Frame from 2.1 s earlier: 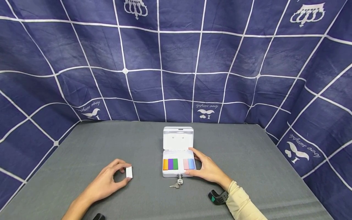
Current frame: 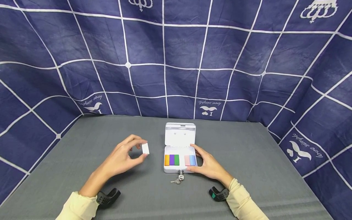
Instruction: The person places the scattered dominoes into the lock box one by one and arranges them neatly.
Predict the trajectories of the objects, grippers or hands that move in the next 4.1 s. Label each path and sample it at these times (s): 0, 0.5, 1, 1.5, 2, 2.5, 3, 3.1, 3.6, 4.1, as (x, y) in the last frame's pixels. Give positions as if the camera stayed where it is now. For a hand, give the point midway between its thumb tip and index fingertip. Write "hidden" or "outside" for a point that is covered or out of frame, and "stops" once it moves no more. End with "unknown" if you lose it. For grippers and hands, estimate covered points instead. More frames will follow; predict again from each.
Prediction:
white domino: (145, 149) (153, 147) (162, 146) (168, 149) (175, 153) (180, 156) (183, 157) stops
left hand: (143, 151) (152, 150) (160, 149) (167, 152) (174, 156) (180, 159) (182, 160) stops

